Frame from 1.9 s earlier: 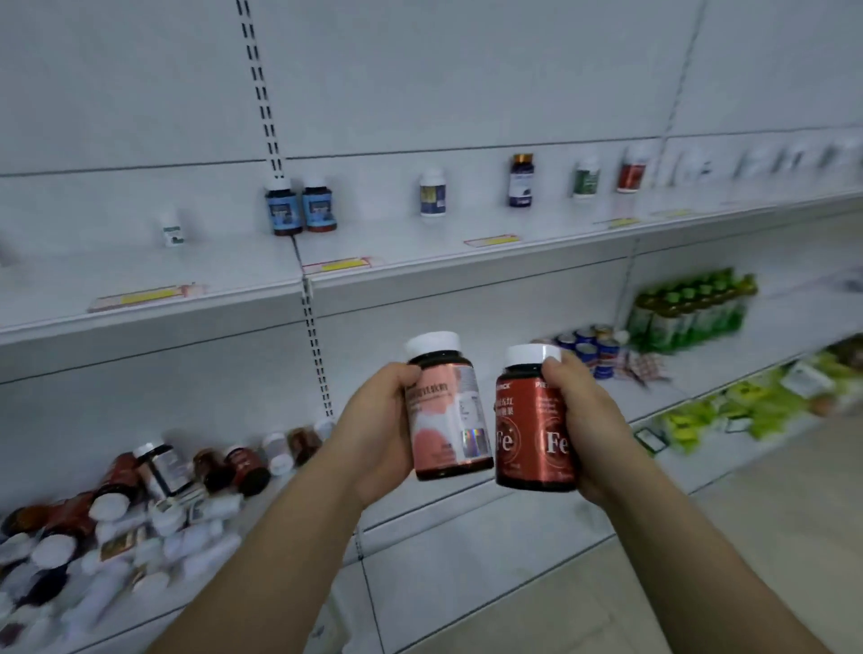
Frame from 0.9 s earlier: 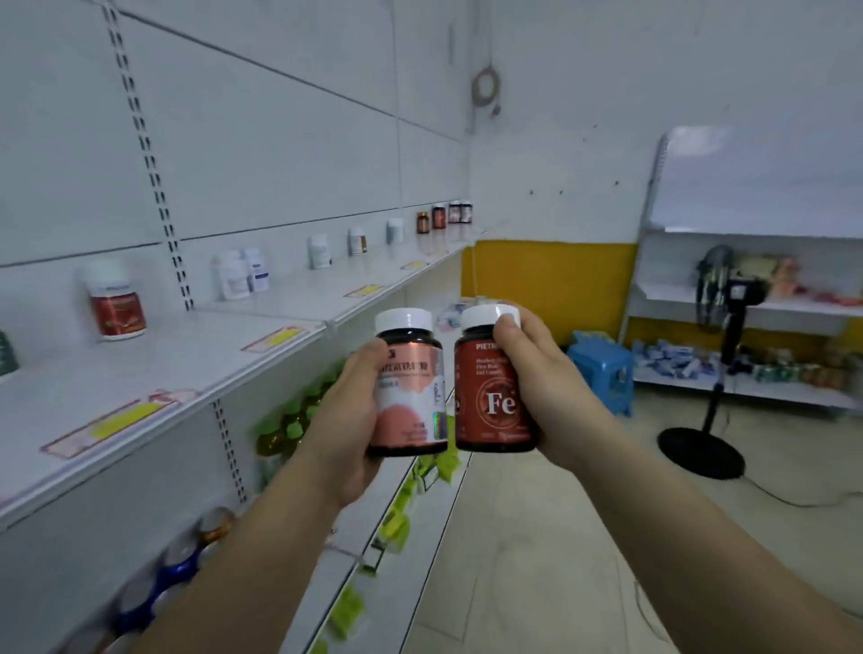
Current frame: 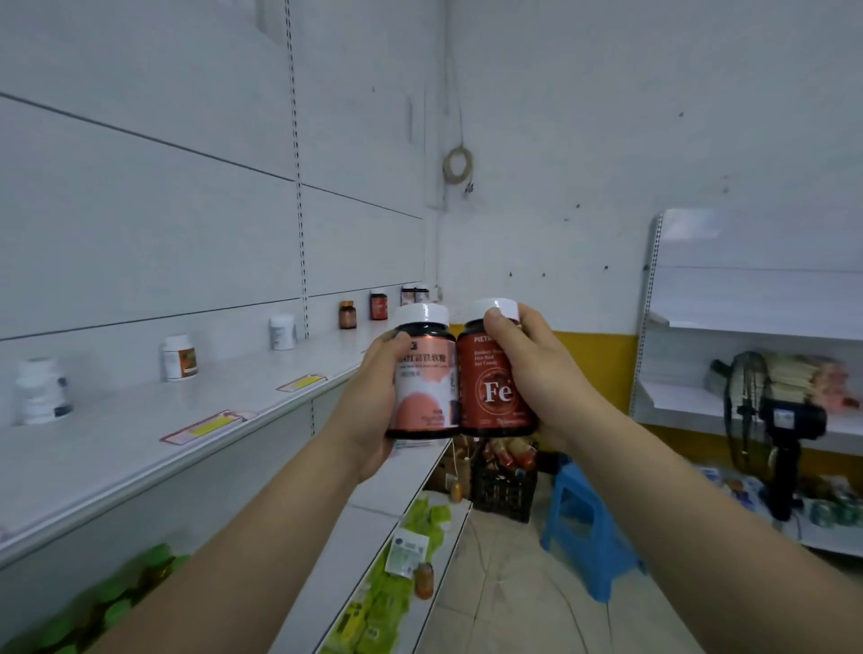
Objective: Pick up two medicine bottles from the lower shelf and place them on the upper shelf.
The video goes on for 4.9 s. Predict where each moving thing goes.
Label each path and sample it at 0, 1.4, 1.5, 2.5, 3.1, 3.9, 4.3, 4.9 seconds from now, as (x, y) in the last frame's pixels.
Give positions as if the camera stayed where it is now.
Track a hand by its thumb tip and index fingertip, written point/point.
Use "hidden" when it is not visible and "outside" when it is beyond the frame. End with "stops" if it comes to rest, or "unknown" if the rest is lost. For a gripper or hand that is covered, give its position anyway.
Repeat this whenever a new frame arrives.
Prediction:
pink-label dark bottle with white cap: (422, 372) (412, 311) (408, 310) (399, 306) (422, 302) (446, 296) (432, 295) (430, 294)
red Fe bottle with white cap: (495, 368) (437, 303) (428, 304) (391, 300) stops
left hand: (407, 337)/(426, 333) (423, 311)/(405, 299) (418, 311)/(401, 298) (409, 313)/(391, 296) (431, 308)/(416, 293) (450, 301)/(439, 279) (435, 299)/(425, 281) (444, 293)/(432, 277)
right hand: (486, 308)/(487, 307) (431, 293)/(428, 285) (423, 294)/(420, 286) (392, 304)/(386, 294) (425, 302)/(415, 294) (445, 306)/(435, 305) (445, 306)/(435, 305) (445, 295)/(437, 291)

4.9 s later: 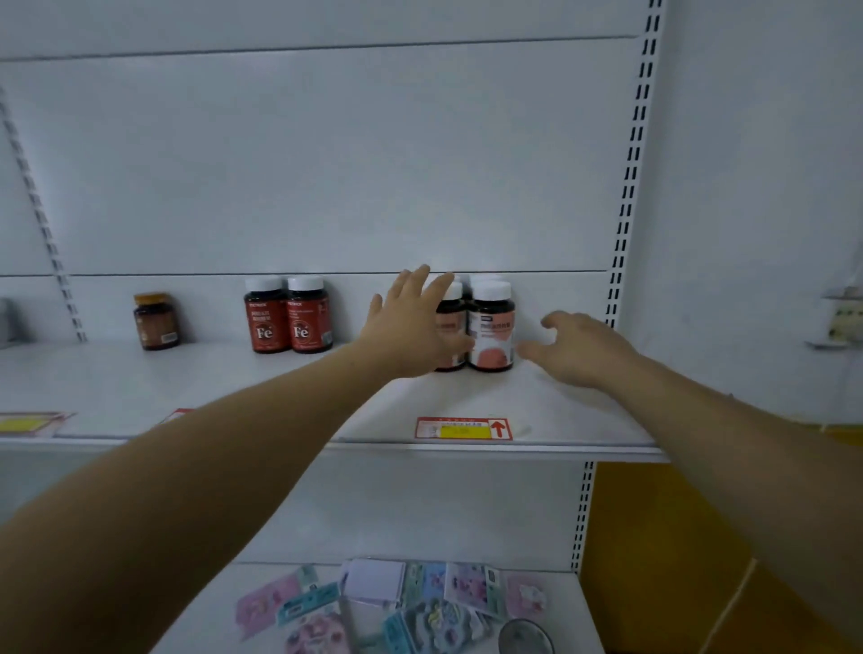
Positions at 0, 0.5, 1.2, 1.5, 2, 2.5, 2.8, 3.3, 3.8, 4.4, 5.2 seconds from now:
left hand: (470, 333)/(447, 266) (26, 424)/(36, 364) outside outside outside outside outside outside outside outside outside
right hand: (511, 342)/(541, 319) (79, 335)/(145, 306) outside outside outside outside outside outside outside outside outside

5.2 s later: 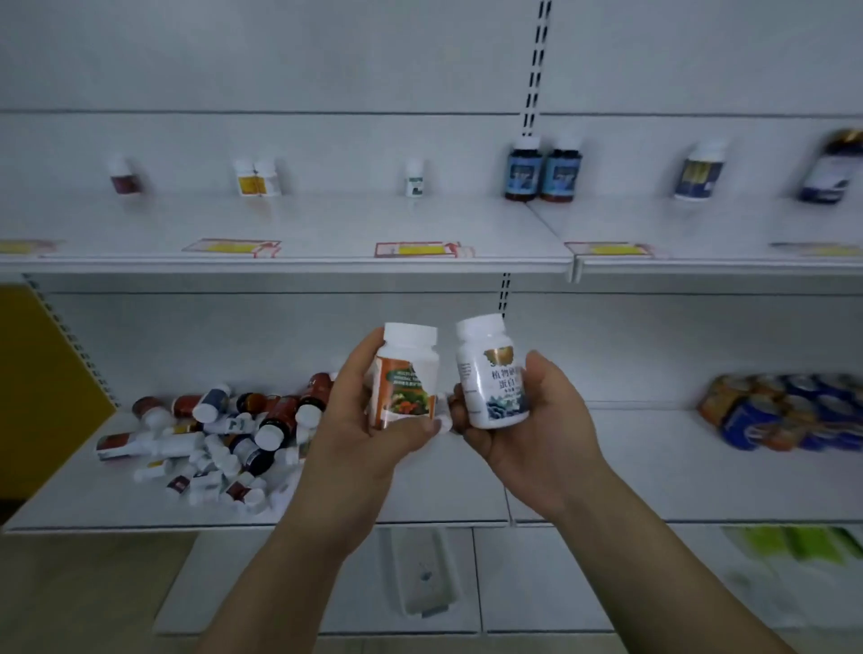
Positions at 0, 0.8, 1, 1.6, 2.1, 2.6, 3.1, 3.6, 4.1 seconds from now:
white bottle with orange and green label: (406, 378) (802, 225) outside outside outside (683, 188) outside outside outside
white bottle with gold and teal label: (491, 372) outside outside outside outside (755, 187) outside outside outside
left hand: (429, 420)/(396, 330) (813, 263)/(802, 165) outside outside outside (697, 209)/(681, 154) outside outside outside
right hand: (513, 358)/(460, 367) outside outside outside outside (749, 183)/(734, 170) outside outside outside

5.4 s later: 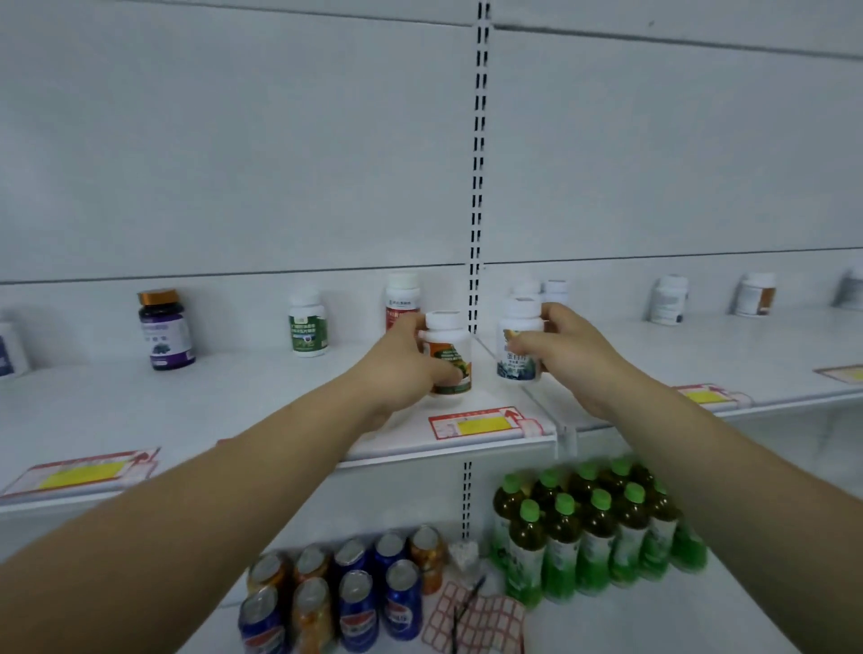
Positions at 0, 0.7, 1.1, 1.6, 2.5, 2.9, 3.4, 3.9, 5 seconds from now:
white bottle with orange and green label: (446, 352) (648, 337) (702, 334) (767, 323) (790, 302) (768, 295) stops
white bottle with gold and teal label: (520, 338) (751, 336) (805, 321) outside outside outside (825, 310) (717, 295) hidden
left hand: (460, 377)/(446, 327) (682, 352)/(653, 312) (732, 348)/(705, 311) (803, 336)/(769, 300) (813, 312)/(792, 267) (790, 305)/(768, 263) (771, 341)/(716, 332) (750, 350)/(693, 335) outside
right hand: (507, 342)/(512, 318) (723, 339)/(722, 311) (782, 324)/(776, 301) (838, 320)/(831, 296) outside/(862, 287) outside/(862, 285) (792, 320)/(779, 303) (701, 301)/(694, 283) outside

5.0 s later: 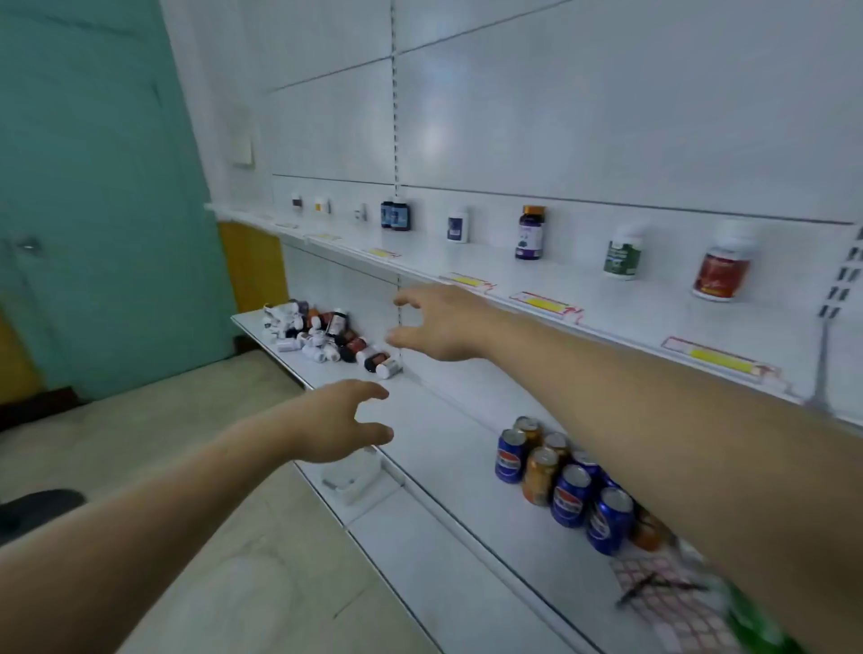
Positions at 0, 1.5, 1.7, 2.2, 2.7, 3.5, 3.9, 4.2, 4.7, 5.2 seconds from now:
white bottle with purple block label: hidden (270, 320) (282, 329) (287, 322) (223, 259) (218, 223) (245, 232) (301, 257) (582, 266) (806, 317)
white bottle with thin purple stripe: hidden (293, 331) (302, 344) (297, 328) (236, 267) (220, 227) (213, 241) (248, 264) (586, 276) outside
left hand: (396, 430)/(390, 388) (262, 329)/(266, 323) (276, 334)/(283, 323) (284, 324)/(288, 322) (218, 259)/(231, 262) (216, 230)/(223, 213) (237, 240)/(257, 211) (294, 271)/(316, 231) (564, 282)/(609, 240) (801, 339)/(828, 276)
right hand: (385, 333)/(395, 301) (288, 333)/(302, 332) (296, 347)/(313, 339) (290, 332)/(303, 325) (239, 262)/(250, 258) (228, 217)/(238, 211) (222, 219)/(241, 202) (276, 248)/(269, 235) (598, 245)/(646, 227) outside

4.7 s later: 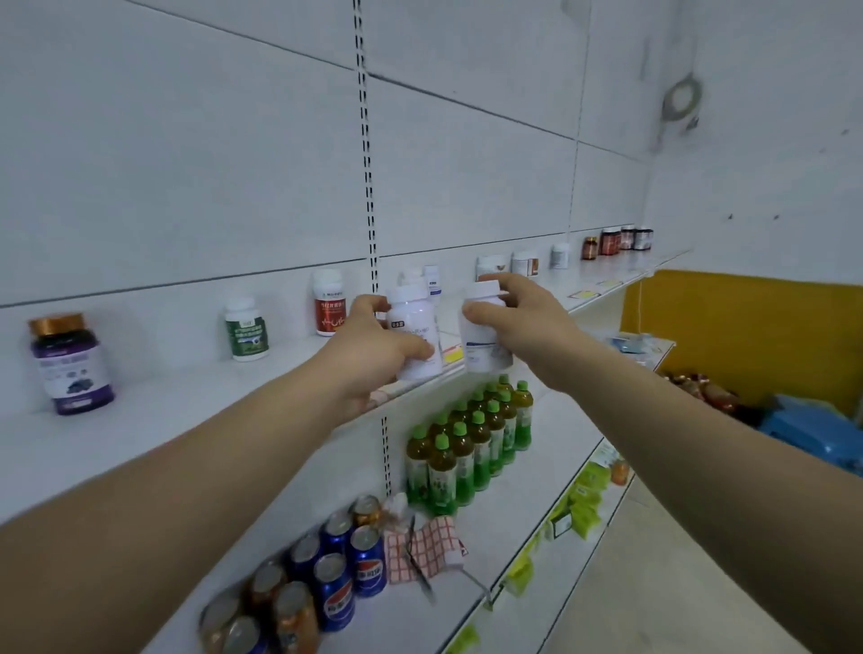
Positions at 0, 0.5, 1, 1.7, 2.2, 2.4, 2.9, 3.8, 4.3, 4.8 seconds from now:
white bottle with purple block label: (414, 330) (447, 308) (447, 294) (446, 286) hidden hidden hidden hidden hidden hidden
white bottle with thin purple stripe: (487, 326) (477, 293) (463, 287) (463, 287) hidden hidden hidden hidden hidden hidden
left hand: (432, 349)/(396, 301) (458, 319)/(430, 284) (454, 306)/(436, 288) (450, 303)/(411, 280) (151, 613)/(36, 554) unknown
right hand: (461, 301)/(473, 277) (465, 285)/(461, 268) (457, 282)/(447, 263) (450, 264)/(441, 240) (23, 484)/outside unknown

